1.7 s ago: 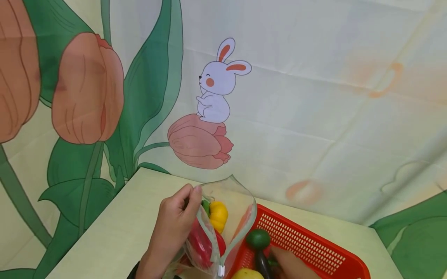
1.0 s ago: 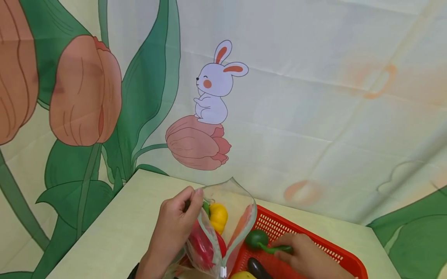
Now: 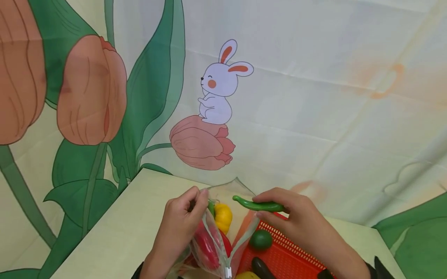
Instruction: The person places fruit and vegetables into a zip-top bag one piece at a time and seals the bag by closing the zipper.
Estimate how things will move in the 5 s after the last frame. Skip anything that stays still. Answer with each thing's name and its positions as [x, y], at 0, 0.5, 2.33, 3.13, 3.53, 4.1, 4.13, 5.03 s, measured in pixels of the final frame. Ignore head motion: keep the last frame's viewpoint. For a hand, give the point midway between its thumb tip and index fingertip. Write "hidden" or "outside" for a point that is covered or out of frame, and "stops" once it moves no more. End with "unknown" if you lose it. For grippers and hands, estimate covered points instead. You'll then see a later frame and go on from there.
green chili pepper: [259, 206] [228, 214] [229, 230] stops
purple eggplant: [263, 270] [263, 270] [266, 266] [270, 210] [234, 214] [221, 207] [221, 207] [227, 219]
right hand: [253, 208] [224, 217] [269, 275] [284, 216] [240, 219] [221, 213] [220, 212] [253, 222]

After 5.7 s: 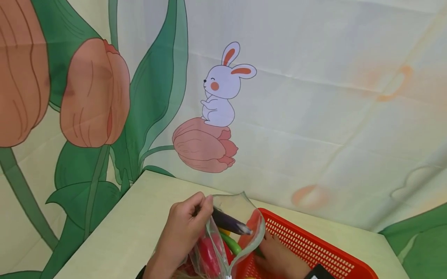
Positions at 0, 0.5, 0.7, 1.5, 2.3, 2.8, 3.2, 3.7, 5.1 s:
clear zip-top bag: [219, 240] [217, 241] [215, 241] [208, 243] [213, 242] [216, 250] [215, 252] [212, 252] [198, 249]
green lime: [260, 249] [276, 214] [273, 210] [224, 227] [224, 239] stops
yellow potato: outside outside outside outside outside outside [259, 269] [268, 253] [224, 224]
left hand: [209, 206] [208, 203] [209, 203] [208, 202] [208, 202] [210, 209] [212, 210] [212, 205] [194, 193]
right hand: [247, 242] [266, 207] [260, 203] [215, 223] [255, 232] unknown

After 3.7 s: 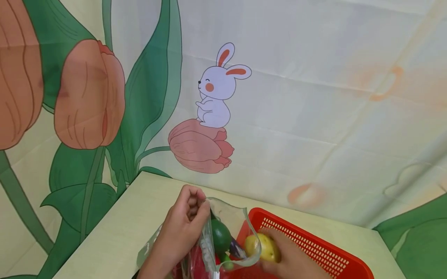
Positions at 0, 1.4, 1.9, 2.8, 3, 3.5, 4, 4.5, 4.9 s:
clear zip-top bag: [206, 244] [192, 241] [192, 242] [191, 225] [194, 219] [193, 223] [189, 223] stops
purple eggplant: [234, 247] hidden hidden [180, 211] [184, 208] [187, 217] [186, 213] [184, 212] [174, 211]
green lime: [219, 236] [219, 236] [219, 236] [177, 226] [177, 226] [176, 229] [174, 232] [172, 235] [181, 234]
yellow potato: [262, 248] [219, 218] [223, 229] [201, 195] [203, 189] [191, 195] [185, 194] [184, 194] [166, 209]
left hand: [207, 198] [189, 187] [189, 188] [148, 180] [160, 183] [176, 185] [170, 182] [168, 182] [167, 186]
right hand: [251, 243] [228, 214] [239, 227] [220, 176] [223, 171] [212, 187] [210, 234] [216, 222] [219, 187]

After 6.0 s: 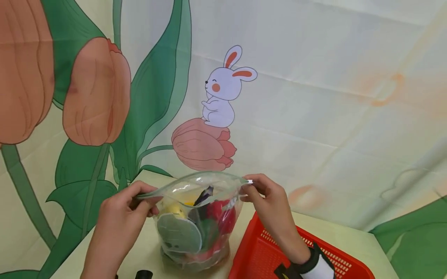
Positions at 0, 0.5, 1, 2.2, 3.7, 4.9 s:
clear zip-top bag: [195, 222] [182, 230] [181, 232] [168, 227] [184, 236] [185, 236]
purple eggplant: [202, 205] [185, 213] [185, 214] hidden hidden [186, 219]
green lime: [207, 232] [185, 240] [185, 242] hidden [178, 251] [184, 248]
yellow potato: [173, 212] [161, 211] [161, 213] [155, 217] hidden [158, 219]
left hand: [161, 195] [149, 182] [144, 185] [226, 217] [202, 200] [166, 190]
right hand: [241, 182] [236, 196] [240, 195] [232, 217] [238, 219] [246, 211]

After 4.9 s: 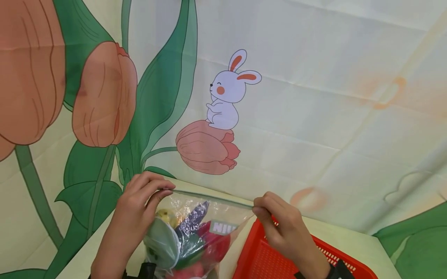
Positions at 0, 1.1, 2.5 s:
green lime: [191, 248] [200, 248] hidden
left hand: [173, 190] [152, 185] unknown
right hand: [252, 211] [260, 207] unknown

